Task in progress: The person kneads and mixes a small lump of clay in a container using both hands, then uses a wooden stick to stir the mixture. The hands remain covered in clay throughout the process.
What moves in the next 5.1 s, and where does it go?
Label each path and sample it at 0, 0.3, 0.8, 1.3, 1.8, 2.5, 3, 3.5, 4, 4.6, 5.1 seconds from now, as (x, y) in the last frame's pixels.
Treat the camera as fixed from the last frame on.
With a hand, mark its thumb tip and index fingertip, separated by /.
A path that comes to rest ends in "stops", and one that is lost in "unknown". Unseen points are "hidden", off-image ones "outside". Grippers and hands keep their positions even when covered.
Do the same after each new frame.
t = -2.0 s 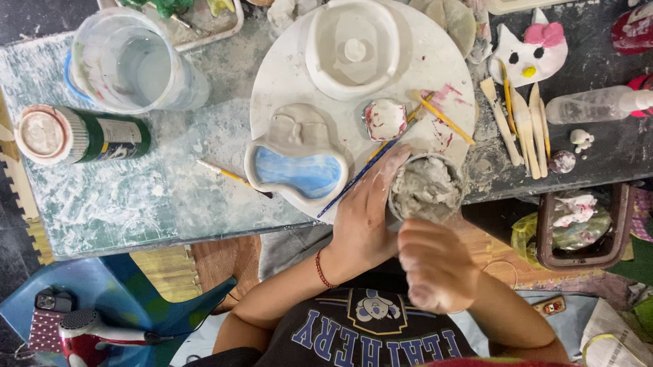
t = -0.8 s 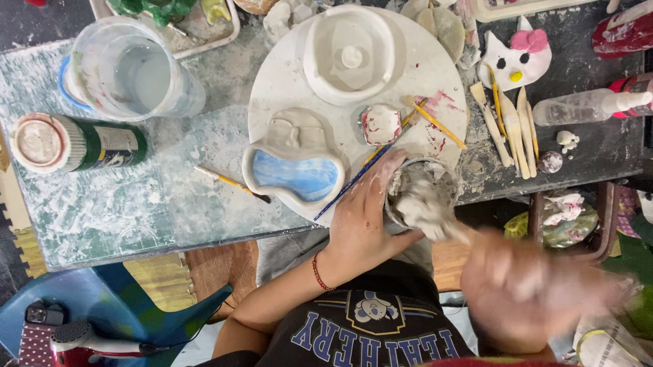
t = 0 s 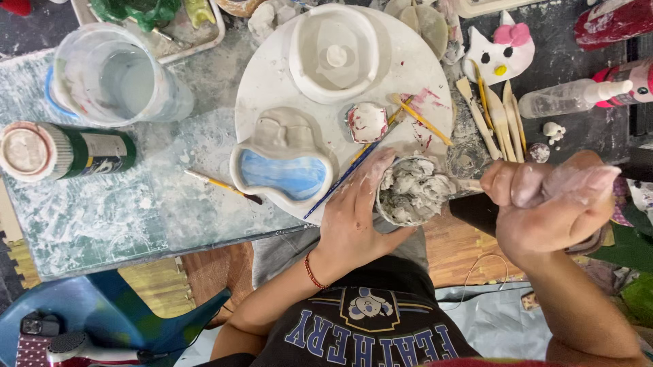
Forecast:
wooden stirring stick: (467, 185) (472, 198) (460, 197) (445, 195) (447, 187) (453, 215) (455, 211) (457, 215) (493, 235) (478, 197) (454, 189)
right hand: (628, 178)/(551, 192) (593, 237)/(549, 222) (522, 260)/(492, 258) (498, 224)/(489, 235) (466, 195)/(505, 197) (456, 201)/(490, 231) (451, 223)/(476, 209) (459, 223)/(476, 221) (525, 257)/(519, 231) (517, 182)/(530, 172) (633, 182)/(546, 209)

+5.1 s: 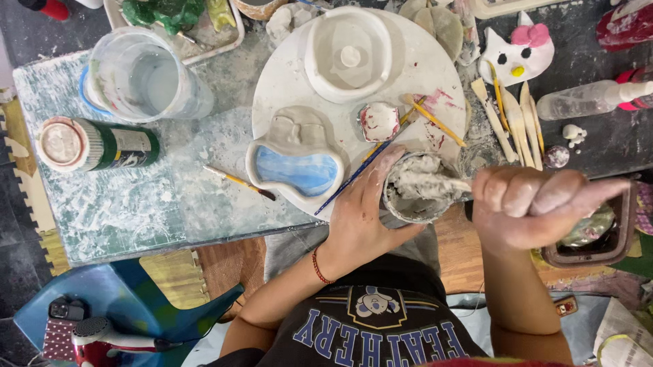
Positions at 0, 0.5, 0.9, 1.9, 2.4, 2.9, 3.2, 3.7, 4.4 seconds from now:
wooden stirring stick: (461, 186) (452, 189) (456, 197) (524, 189) (425, 217) (461, 212) (468, 198) (464, 196) (465, 203)
right hand: (649, 180)/(556, 207) (544, 202)/(516, 215) (554, 223)/(524, 244) outside/(630, 227) (511, 260)/(481, 275) (634, 231)/(569, 246) (607, 288)/(525, 272) (458, 210)/(488, 212) (473, 217)/(481, 211)

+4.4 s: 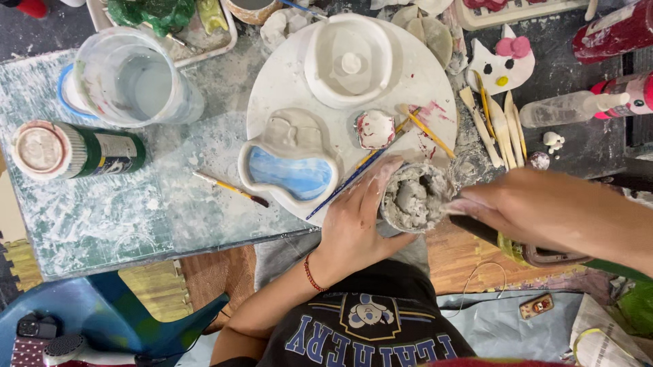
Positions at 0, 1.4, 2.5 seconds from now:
wooden stirring stick: (456, 207) (462, 228) (461, 191)
right hand: (464, 221)/(472, 214) (462, 243)/(481, 227) (466, 196)/(493, 193)

